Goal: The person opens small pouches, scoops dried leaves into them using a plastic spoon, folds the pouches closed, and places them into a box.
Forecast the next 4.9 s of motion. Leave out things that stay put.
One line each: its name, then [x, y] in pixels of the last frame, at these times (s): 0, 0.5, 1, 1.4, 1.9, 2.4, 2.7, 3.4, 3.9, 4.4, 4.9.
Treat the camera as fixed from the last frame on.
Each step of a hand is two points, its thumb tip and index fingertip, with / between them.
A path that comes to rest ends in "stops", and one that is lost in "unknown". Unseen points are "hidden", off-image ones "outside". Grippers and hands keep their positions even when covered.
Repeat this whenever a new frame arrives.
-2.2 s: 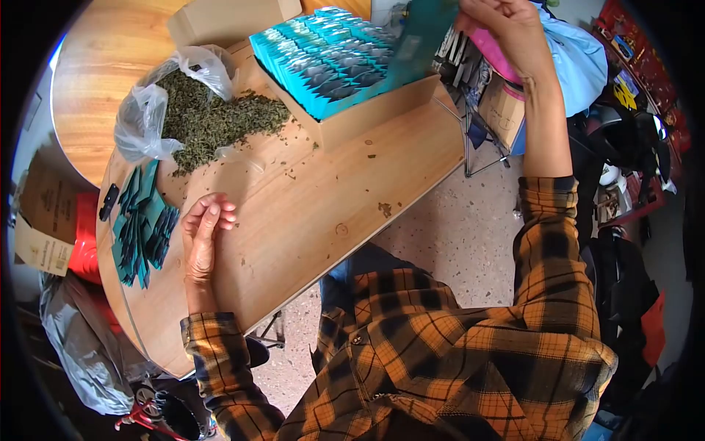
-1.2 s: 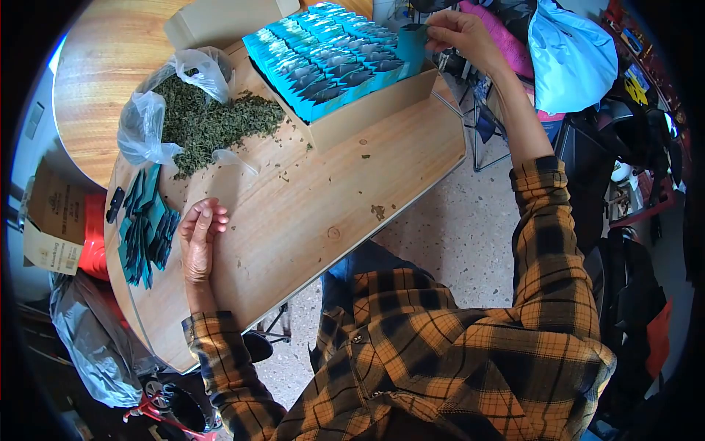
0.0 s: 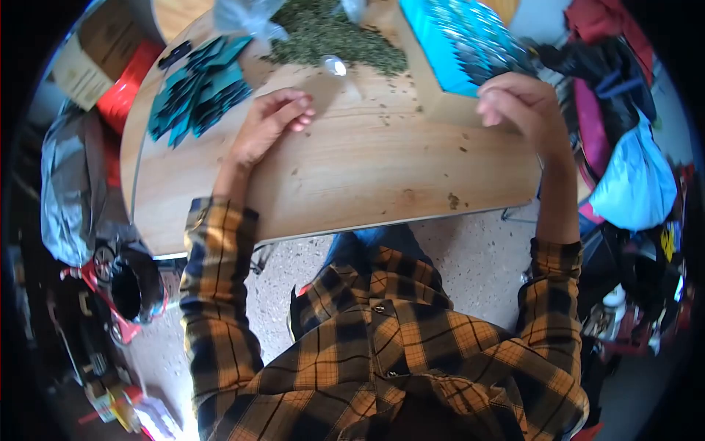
teal pouch: hidden [217, 81] [218, 79] [264, 56] [314, 90] [310, 89] [302, 84] [334, 104] [324, 95] [266, 69] [262, 68]
left hand: [305, 101]/[311, 101] [306, 104]/[313, 103] [309, 107]/[315, 106] [279, 91]/[256, 60] [302, 115]/[293, 73] [309, 114]/[295, 76] [307, 112]/[290, 76] [324, 128]/[319, 87] [321, 120]/[311, 81] [285, 89]/[265, 71] [281, 87]/[260, 69]
right hand: [490, 93]/[481, 94] [248, 84]/[244, 64] [238, 78]/[237, 75] [292, 45]/[293, 50] [325, 86]/[311, 84] [328, 67]/[322, 69] [353, 74]/[356, 57] [342, 99]/[331, 94] [354, 77]/[339, 69] [357, 109]/[351, 75] [358, 74]/[369, 77]

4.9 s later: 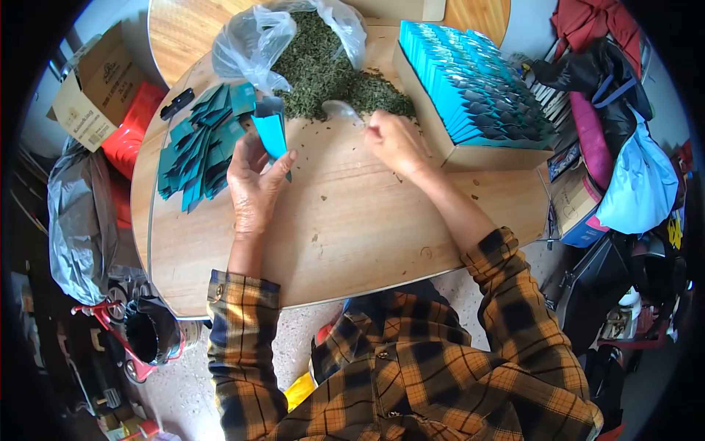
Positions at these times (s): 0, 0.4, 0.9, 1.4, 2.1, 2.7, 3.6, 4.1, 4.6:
teal pouch: [272, 135] [268, 132] [272, 130] [286, 134] [303, 143] stops
clear plastic spoon: [347, 114] [345, 112] [385, 114] [371, 100] [344, 116] [314, 120] [375, 100] [349, 112] [306, 130]
left hand: [294, 153]/[269, 132] [286, 150]/[262, 135] [292, 152]/[265, 132] [301, 159]/[273, 137] [313, 175]/[292, 139] [312, 175]/[292, 139] [311, 171]/[288, 139] stops
right hand: [367, 129]/[378, 131] [376, 114]/[366, 111] [387, 108]/[399, 116] [383, 105]/[384, 102] [380, 97]/[370, 97] [331, 107]/[341, 105] [390, 104]/[388, 98] [384, 101]/[374, 96] [319, 113]/[326, 110]

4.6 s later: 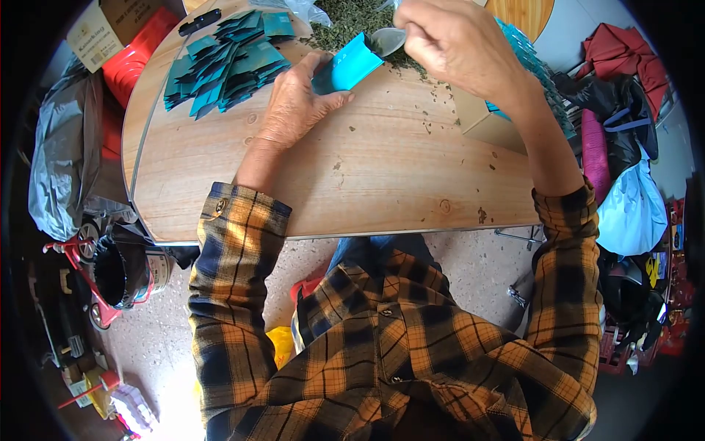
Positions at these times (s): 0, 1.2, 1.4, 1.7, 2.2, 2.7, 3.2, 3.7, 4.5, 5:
clear plastic spoon: [391, 39] [426, 57] [423, 54] [421, 36] [411, 45] [386, 32] [413, 32] [420, 67] [408, 43] [384, 36]
right hand: [413, 28]/[421, 27] [439, 66]/[437, 67] [434, 60]/[434, 61] [444, 46]/[441, 38] [447, 30]/[437, 33] [404, 5]/[416, 6] [439, 18]/[449, 20] [432, 62]/[431, 64] [446, 41]/[438, 35] [405, 34]/[411, 32]

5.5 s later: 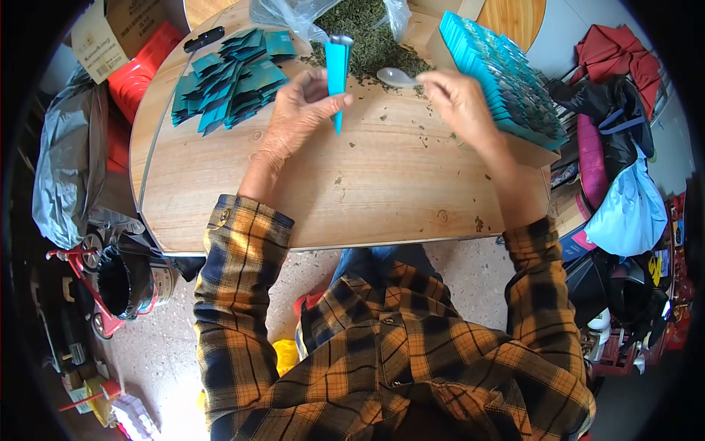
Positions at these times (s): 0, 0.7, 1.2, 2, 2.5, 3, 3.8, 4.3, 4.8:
teal pouch: [338, 77] [338, 97] [357, 113] [430, 128] [592, 151] [575, 148] [555, 138] stops
clear plastic spoon: [401, 78] hidden hidden [407, 97] stops
left hand: [352, 98]/[337, 80] [353, 94]/[370, 88] [384, 136]/[391, 111] [368, 142]/[375, 118] [370, 138]/[373, 117] [369, 132]/[369, 113] stops
right hand: [427, 84]/[421, 76] [403, 75]/[394, 66] [395, 92]/[383, 85] [465, 116]/[463, 113] [617, 163]/[616, 150] [600, 158]/[600, 148] [572, 145]/[568, 138] [591, 148]/[580, 138] [574, 127]/[562, 119]

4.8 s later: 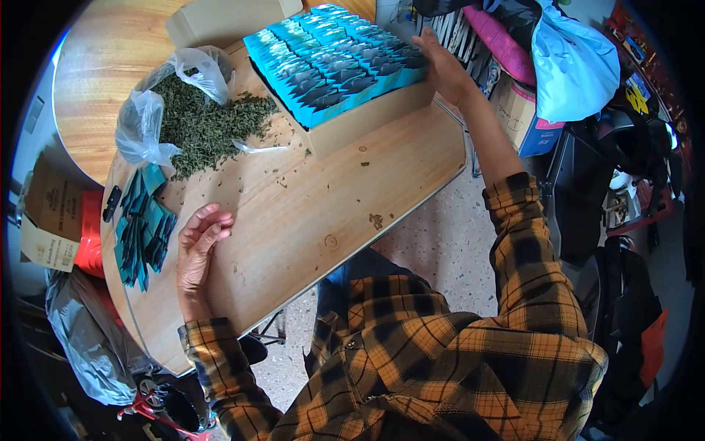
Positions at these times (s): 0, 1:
right hand: [433, 34]/[403, 40] [406, 19]/[383, 46]

